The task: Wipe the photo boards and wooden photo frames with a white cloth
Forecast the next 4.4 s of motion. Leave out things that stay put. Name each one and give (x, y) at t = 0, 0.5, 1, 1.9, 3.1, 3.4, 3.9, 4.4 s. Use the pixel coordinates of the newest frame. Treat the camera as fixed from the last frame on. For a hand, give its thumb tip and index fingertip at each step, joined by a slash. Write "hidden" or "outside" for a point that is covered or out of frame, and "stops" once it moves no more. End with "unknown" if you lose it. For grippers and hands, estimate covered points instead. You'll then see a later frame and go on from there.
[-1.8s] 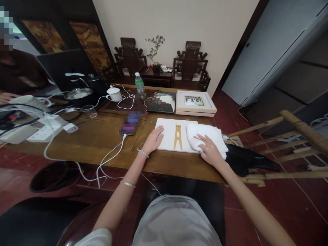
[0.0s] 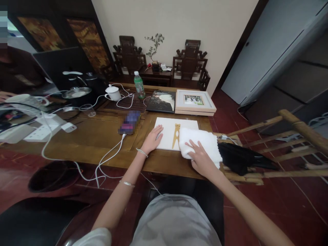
white cloth: (200, 145) (197, 128) (198, 141) (201, 141) (197, 125) (200, 142) (198, 127) (200, 147)
right hand: (195, 159)/(186, 157) (195, 138)/(186, 135) (196, 153)/(187, 152) (197, 154)/(188, 151) (191, 132)/(184, 128) (194, 155)/(186, 151) (192, 135)/(186, 131) (194, 160)/(186, 156)

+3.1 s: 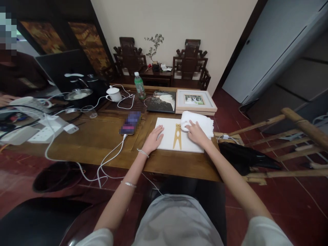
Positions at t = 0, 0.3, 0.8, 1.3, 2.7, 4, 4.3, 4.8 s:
white cloth: (198, 124) (201, 142) (199, 127) (201, 146) (199, 124) (187, 133) (191, 142) (188, 132)
right hand: (191, 132)/(185, 128) (195, 155)/(187, 151) (193, 135)/(187, 131) (195, 160)/(187, 156) (193, 133)/(186, 128) (182, 146)/(175, 145) (196, 158)/(184, 160) (181, 143)/(174, 140)

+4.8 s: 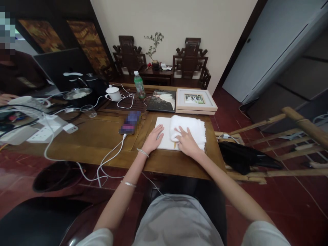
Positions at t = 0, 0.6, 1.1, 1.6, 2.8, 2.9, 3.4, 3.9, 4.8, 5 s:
white cloth: (188, 131) (200, 130) (202, 148) (198, 130) (198, 135) (200, 144) (201, 126) (201, 145) (202, 147) (202, 149)
right hand: (181, 142)/(174, 140) (200, 140)/(190, 138) (198, 164)/(190, 164) (196, 141)/(187, 138) (190, 147)/(183, 141) (192, 158)/(184, 153) (193, 136)/(188, 132) (191, 158)/(187, 157) (188, 157)/(185, 156) (192, 162)/(188, 160)

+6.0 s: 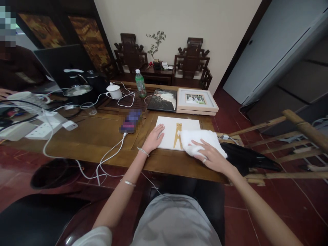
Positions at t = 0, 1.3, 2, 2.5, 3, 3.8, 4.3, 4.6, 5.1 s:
white cloth: (202, 144) (202, 125) (201, 141) (200, 138) (203, 131) (201, 137) (200, 132) (200, 144) (198, 124)
right hand: (196, 156)/(193, 156) (189, 129)/(187, 128) (195, 148)/(193, 152) (189, 146)/(187, 146) (195, 135)/(192, 134) (199, 149)/(195, 152) (193, 145)/(188, 143) (199, 160)/(192, 161) (191, 133)/(186, 131)

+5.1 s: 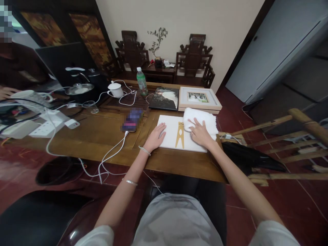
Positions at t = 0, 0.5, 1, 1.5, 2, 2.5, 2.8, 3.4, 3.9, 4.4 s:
white cloth: (200, 123) (203, 142) (201, 131) (203, 126) (187, 143) (193, 121) (185, 132) (185, 120) (190, 140) (171, 117)
right hand: (193, 133)/(188, 130) (194, 155)/(187, 152) (192, 145)/(186, 141) (194, 134)/(189, 132) (180, 162)/(174, 159) (181, 128)/(177, 125) (175, 145)/(171, 144) (172, 127)/(169, 126) (187, 154)/(181, 156) (161, 120)/(160, 123)

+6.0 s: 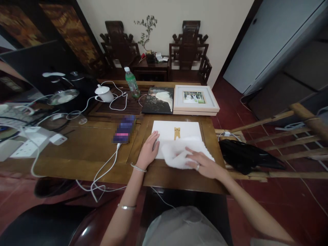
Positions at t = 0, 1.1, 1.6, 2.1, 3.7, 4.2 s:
white cloth: (186, 152) (207, 144) (197, 139) (200, 136) (209, 145) (209, 145)
white wedding photo board with gold stand: (177, 140) (177, 137) (177, 136) (183, 130) (156, 130) (173, 106)
left hand: (159, 142)/(162, 135) (159, 139)/(154, 130) (160, 139)/(151, 122) (161, 159)/(153, 132) (169, 148)/(162, 138) (159, 117)/(160, 116)
right hand: (186, 164)/(180, 165) (200, 154)/(195, 154) (189, 153)/(184, 149) (196, 155)/(198, 157) (177, 151)/(164, 141) (199, 121)/(182, 110)

